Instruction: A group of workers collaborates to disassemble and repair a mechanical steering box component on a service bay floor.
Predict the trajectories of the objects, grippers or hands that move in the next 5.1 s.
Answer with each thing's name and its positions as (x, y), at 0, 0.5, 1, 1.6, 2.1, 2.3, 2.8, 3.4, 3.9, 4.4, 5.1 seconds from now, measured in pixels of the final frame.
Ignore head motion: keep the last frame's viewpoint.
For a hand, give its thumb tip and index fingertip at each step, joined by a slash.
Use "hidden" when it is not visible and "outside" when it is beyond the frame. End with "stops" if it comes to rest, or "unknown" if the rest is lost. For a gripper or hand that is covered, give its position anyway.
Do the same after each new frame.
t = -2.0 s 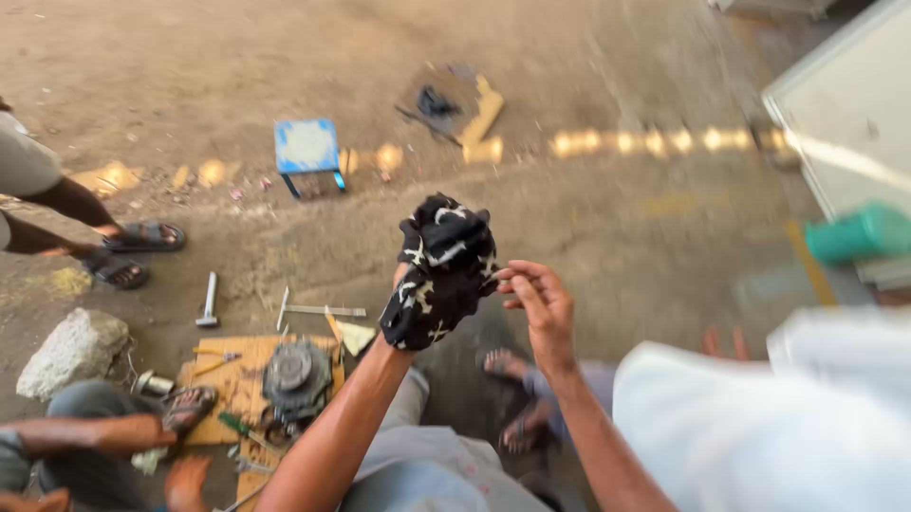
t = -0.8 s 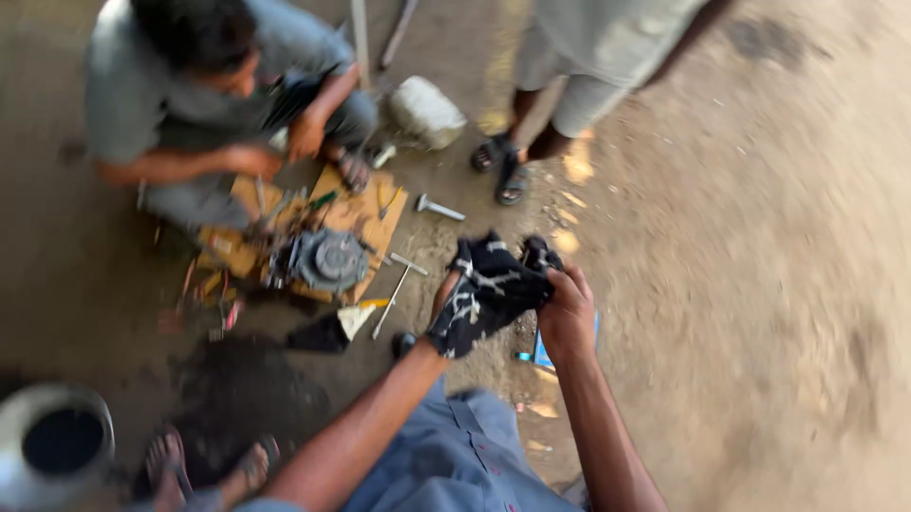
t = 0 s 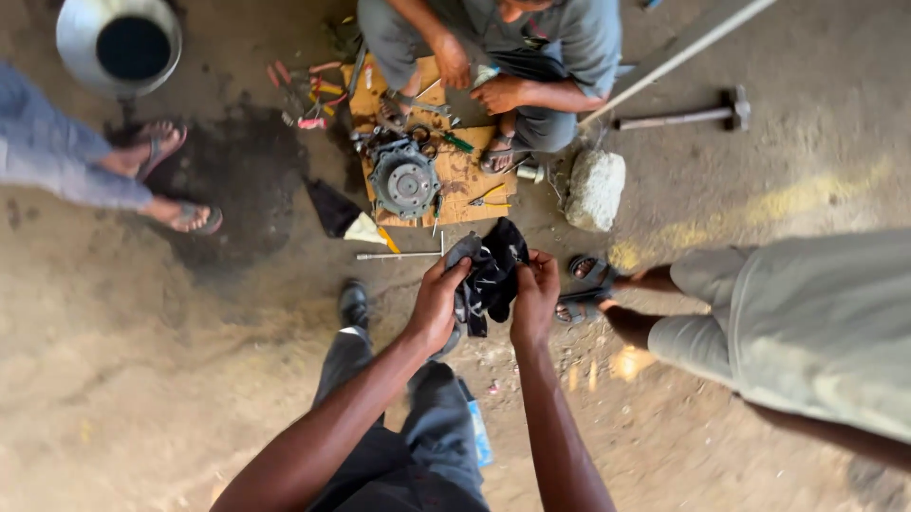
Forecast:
black patterned cloth rag: (488, 273) (468, 226) (472, 203) stops
T-handle socket wrench: (403, 255) (403, 255) (409, 233) (438, 202) (403, 194) (403, 204) (406, 219) (386, 204) (378, 209) stops
left hand: (467, 260)/(479, 250) (441, 244)/(441, 238) (416, 236)/(418, 232) (433, 211)/(428, 207) (415, 197)/(420, 189) (413, 207)/(419, 197) (410, 212)/(412, 203) (392, 202)/(397, 192) (390, 214)/(392, 201) (368, 196)/(378, 195) (373, 188)/(384, 194)
right hand: (523, 264)/(526, 255) (491, 229)/(487, 222) (459, 218)/(465, 219) (469, 202)/(464, 185) (415, 201)/(416, 199) (412, 209)/(411, 203) (416, 233)/(408, 228) (390, 210)/(395, 203) (383, 213)/(384, 205) (376, 213)/(381, 200) (374, 207)/(382, 196)

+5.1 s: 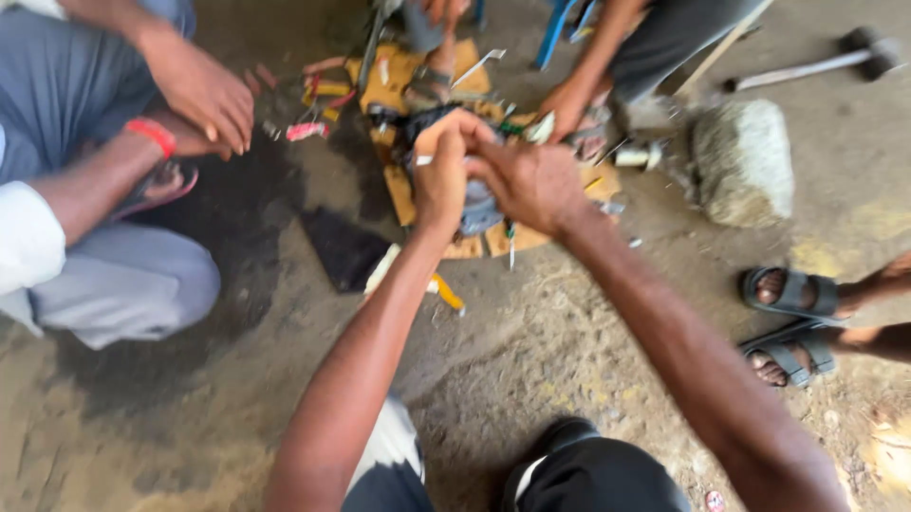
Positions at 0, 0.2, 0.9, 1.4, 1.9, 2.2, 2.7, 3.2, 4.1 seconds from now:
T-handle socket wrench: (467, 165) (475, 166) (464, 105) (438, 91) (446, 81) (458, 85) (453, 97) (473, 70) (460, 52)
left hand: (460, 133)/(485, 146) (470, 140)/(497, 141) (449, 65)/(480, 81) (410, 56)/(451, 54) (386, 28)/(411, 29) (381, 30)/(402, 42) (396, 48)/(431, 63) outside/(480, 10) (381, 1)/outside
right hand: (464, 177)/(477, 160) (479, 178)/(487, 153) (479, 110)/(473, 93) (455, 104)/(456, 83) (445, 92)/(485, 92) (442, 94)/(487, 98) (454, 111)/(477, 97) (481, 60)/(499, 51) (454, 54)/(493, 53)

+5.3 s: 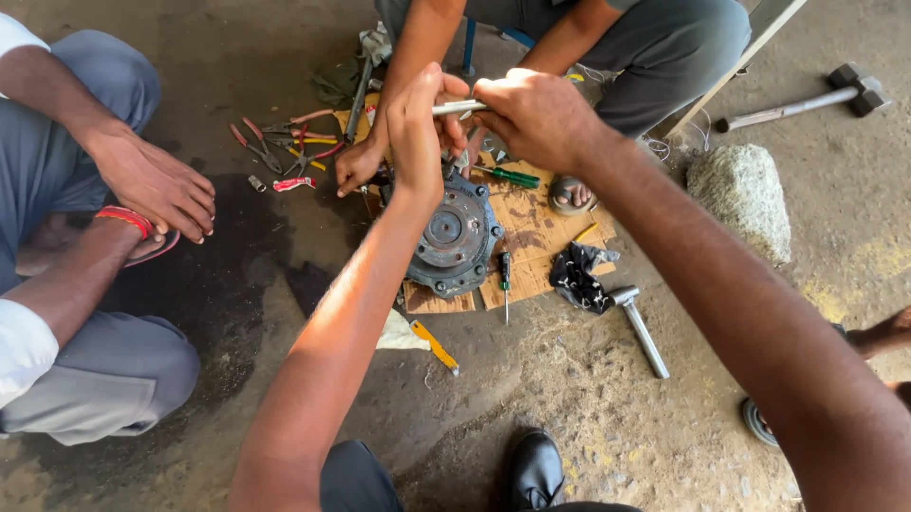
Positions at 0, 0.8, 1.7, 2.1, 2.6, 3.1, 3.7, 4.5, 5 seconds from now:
T-handle socket wrench: (464, 128) (486, 128) (512, 152) (522, 161) (519, 148) (540, 150) (524, 172) (532, 235) (553, 223)
left hand: (432, 70)/(463, 95) (468, 125)/(461, 104) (505, 134)/(496, 124) (510, 138)/(510, 134) (524, 114)/(519, 94) (530, 161)/(516, 147) (509, 154)/(507, 149) (522, 219)/(520, 213) (548, 218)/(536, 203)
right hand: (480, 117)/(496, 107) (490, 127)/(515, 118) (523, 146)/(532, 131) (534, 155)/(546, 138) (529, 124)/(546, 85) (535, 163)/(551, 135) (528, 159)/(547, 143) (543, 235)/(556, 218) (553, 225)/(573, 230)

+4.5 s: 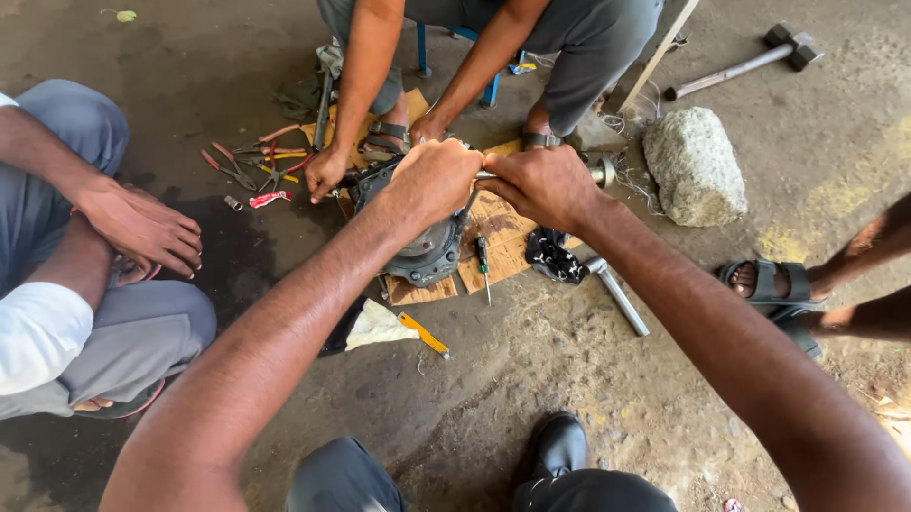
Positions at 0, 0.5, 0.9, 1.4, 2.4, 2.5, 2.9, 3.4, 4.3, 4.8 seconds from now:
T-handle socket wrench: (474, 192) (493, 179) (479, 191) (468, 223) (480, 225) (472, 229) (427, 253) (389, 251) (380, 281) (363, 270)
left hand: (464, 179)/(462, 174) (489, 176)/(476, 163) (476, 171)/(466, 170) (454, 217)/(448, 214) (466, 223)/(457, 220) (461, 232)/(456, 220) (411, 244)/(413, 241) (372, 255)/(375, 248) (376, 284)/(369, 285) (343, 272)/(342, 201)
right hand: (481, 188)/(492, 171) (489, 177)/(511, 182) (483, 185)/(498, 176) (467, 234)/(479, 216) (469, 236)/(490, 229) (462, 242)/(490, 242) (425, 262)/(449, 244) (387, 264)/(407, 242) (389, 301)/(400, 266) (374, 273)/(393, 289)

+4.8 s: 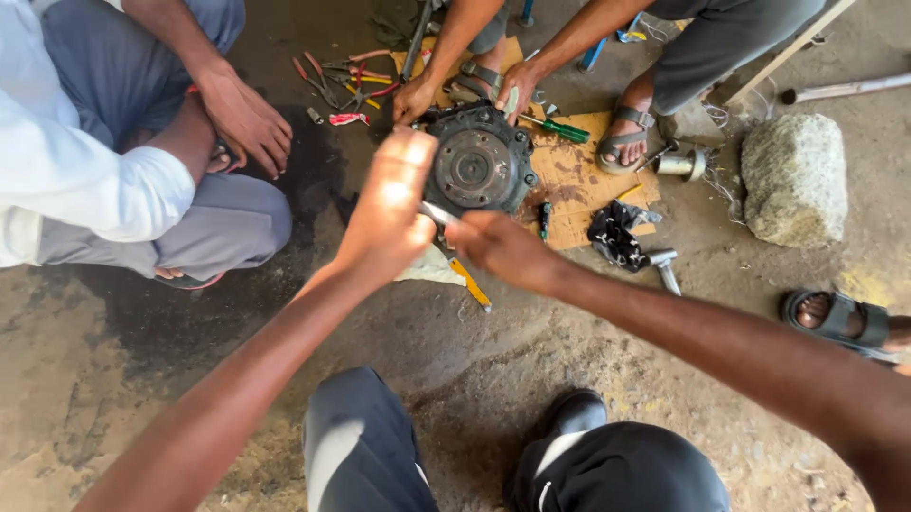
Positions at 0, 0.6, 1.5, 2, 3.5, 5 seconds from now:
T-handle socket wrench: (438, 220) (448, 226) (613, 180) (598, 251) stops
offset ring spanner: hidden hidden hidden (525, 31) hidden (540, 140)
gray metal steering box: (474, 161) (474, 161) (475, 158) (466, 171) (452, 169) (458, 185)
left hand: (418, 218)/(437, 143) (406, 149)/(411, 144) (499, 146)/(494, 117) (527, 120)/(512, 80) (492, 128)/(481, 90) (472, 156)/(461, 132)
right hand: (448, 226)/(462, 246) (435, 249)/(428, 241) (623, 195)/(630, 193) (562, 170)/(563, 169) (539, 123)/(543, 115) (529, 143)/(534, 151)

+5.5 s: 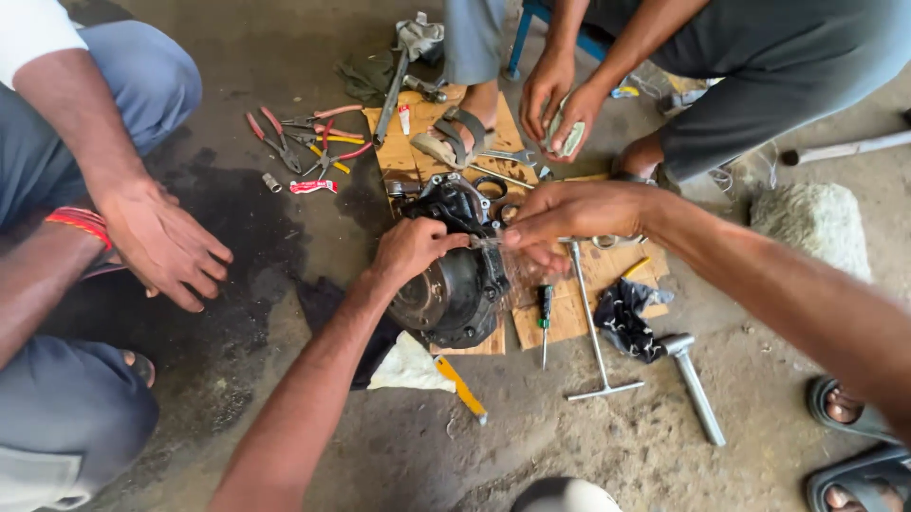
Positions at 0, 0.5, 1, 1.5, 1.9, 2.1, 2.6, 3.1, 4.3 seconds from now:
offset ring spanner: (548, 240) (539, 242) (522, 252) (503, 287) (516, 278) (510, 272) (500, 257) (505, 263) (531, 301)
gray metal steering box: (446, 267) (447, 265) (448, 260) (446, 266) (442, 267) (440, 256) (438, 228) (443, 224) (450, 228)
left hand: (466, 239)/(438, 252) (465, 241)/(437, 254) (459, 230)/(442, 245) (466, 238)/(439, 256) (468, 243)/(438, 258) (465, 235)/(441, 250) (463, 221)/(441, 227) (457, 208)/(445, 223) (483, 260)/(458, 246)
right hand: (510, 249)/(542, 269) (508, 211)/(521, 235) (528, 264)/(524, 275) (515, 304)/(508, 298) (524, 288)/(529, 308) (517, 282)/(524, 300) (510, 280)/(528, 311) (515, 291)/(525, 318) (531, 311)/(530, 336)

